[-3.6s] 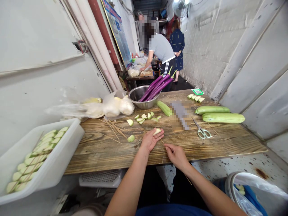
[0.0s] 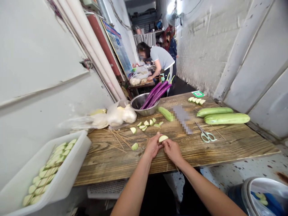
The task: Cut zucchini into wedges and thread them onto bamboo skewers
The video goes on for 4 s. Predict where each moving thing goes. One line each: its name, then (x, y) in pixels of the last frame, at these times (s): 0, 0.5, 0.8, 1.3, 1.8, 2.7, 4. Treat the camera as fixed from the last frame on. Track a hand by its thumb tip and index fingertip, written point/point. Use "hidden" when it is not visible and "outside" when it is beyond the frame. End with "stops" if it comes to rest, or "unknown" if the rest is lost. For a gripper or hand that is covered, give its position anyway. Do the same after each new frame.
bamboo skewer: (166, 145) (173, 142) (170, 145) (167, 145) stops
half-moon zucchini wedge: (163, 139) (171, 137) (168, 139) (165, 142) stops
half-moon zucchini wedge: (157, 125) (157, 125) (155, 130) (155, 132) (154, 129) (155, 129) (158, 131)
left hand: (159, 133)/(162, 134) (156, 127)/(158, 124) (157, 132)/(157, 128) (154, 133)/(153, 129) (154, 130)/(153, 129) (153, 129)/(153, 129) (156, 130)/(156, 130)
right hand: (165, 142)/(163, 146) (172, 141)/(169, 144) (170, 143)/(167, 147) (167, 145)/(165, 148) stops

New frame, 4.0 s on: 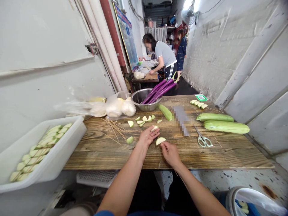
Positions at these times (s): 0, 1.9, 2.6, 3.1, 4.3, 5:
half-moon zucchini wedge: (155, 128) (160, 134) (155, 137) stops
half-moon zucchini wedge: (140, 122) (140, 121) (149, 129) (149, 128) (150, 127) (152, 127)
left hand: (154, 127)/(154, 127) (140, 124)/(144, 122) (151, 126)/(151, 127) (149, 124)/(152, 125) (149, 123)/(152, 124) (151, 124)/(154, 125)

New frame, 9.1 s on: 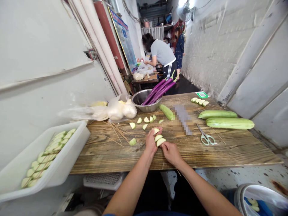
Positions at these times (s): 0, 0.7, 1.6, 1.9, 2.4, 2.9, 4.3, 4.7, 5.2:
small green zucchini wedge: (145, 127) (145, 127) (145, 126) (148, 126) (150, 126) hidden (152, 126) (153, 126) (153, 128)
left hand: (154, 129)/(157, 128) (156, 129)/(158, 129) (148, 127)/(144, 128) (149, 127)/(147, 126) (150, 127)/(150, 124) unknown
right hand: (163, 146)/(162, 151) (162, 144)/(160, 148) (164, 143)/(161, 145) (163, 143)/(160, 145) stops

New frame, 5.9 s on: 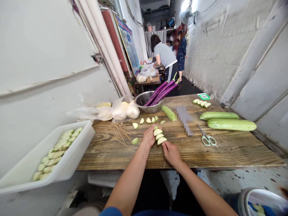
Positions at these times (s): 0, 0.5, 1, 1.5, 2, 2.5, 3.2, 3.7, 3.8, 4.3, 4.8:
small green zucchini wedge: (156, 127) (156, 128) (156, 125) (154, 123) (153, 124) (153, 124) (149, 127) stops
left hand: (156, 124)/(158, 126) (156, 125)/(159, 126) (162, 134)/(164, 135) (161, 134)/(163, 134) (158, 129)/(160, 130) (158, 130)/(161, 130) (154, 126)/(156, 127) (152, 127)/(155, 128) (147, 126)/(151, 128) (147, 125)/(150, 125) (147, 124)/(151, 124)
right hand: (164, 144)/(162, 147) (164, 144)/(162, 147) (164, 143)/(162, 145) (164, 144)/(161, 146) (163, 144)/(161, 148) (164, 144)/(161, 148) (162, 146)/(162, 152) stops

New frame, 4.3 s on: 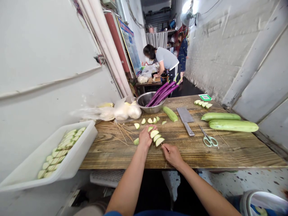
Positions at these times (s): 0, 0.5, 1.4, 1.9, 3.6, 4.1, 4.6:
right hand: (163, 147)/(163, 153) (164, 147)/(163, 153) (164, 147)/(165, 153) (164, 146)/(164, 152) (166, 143)/(164, 148) (221, 137)/(223, 140) unknown

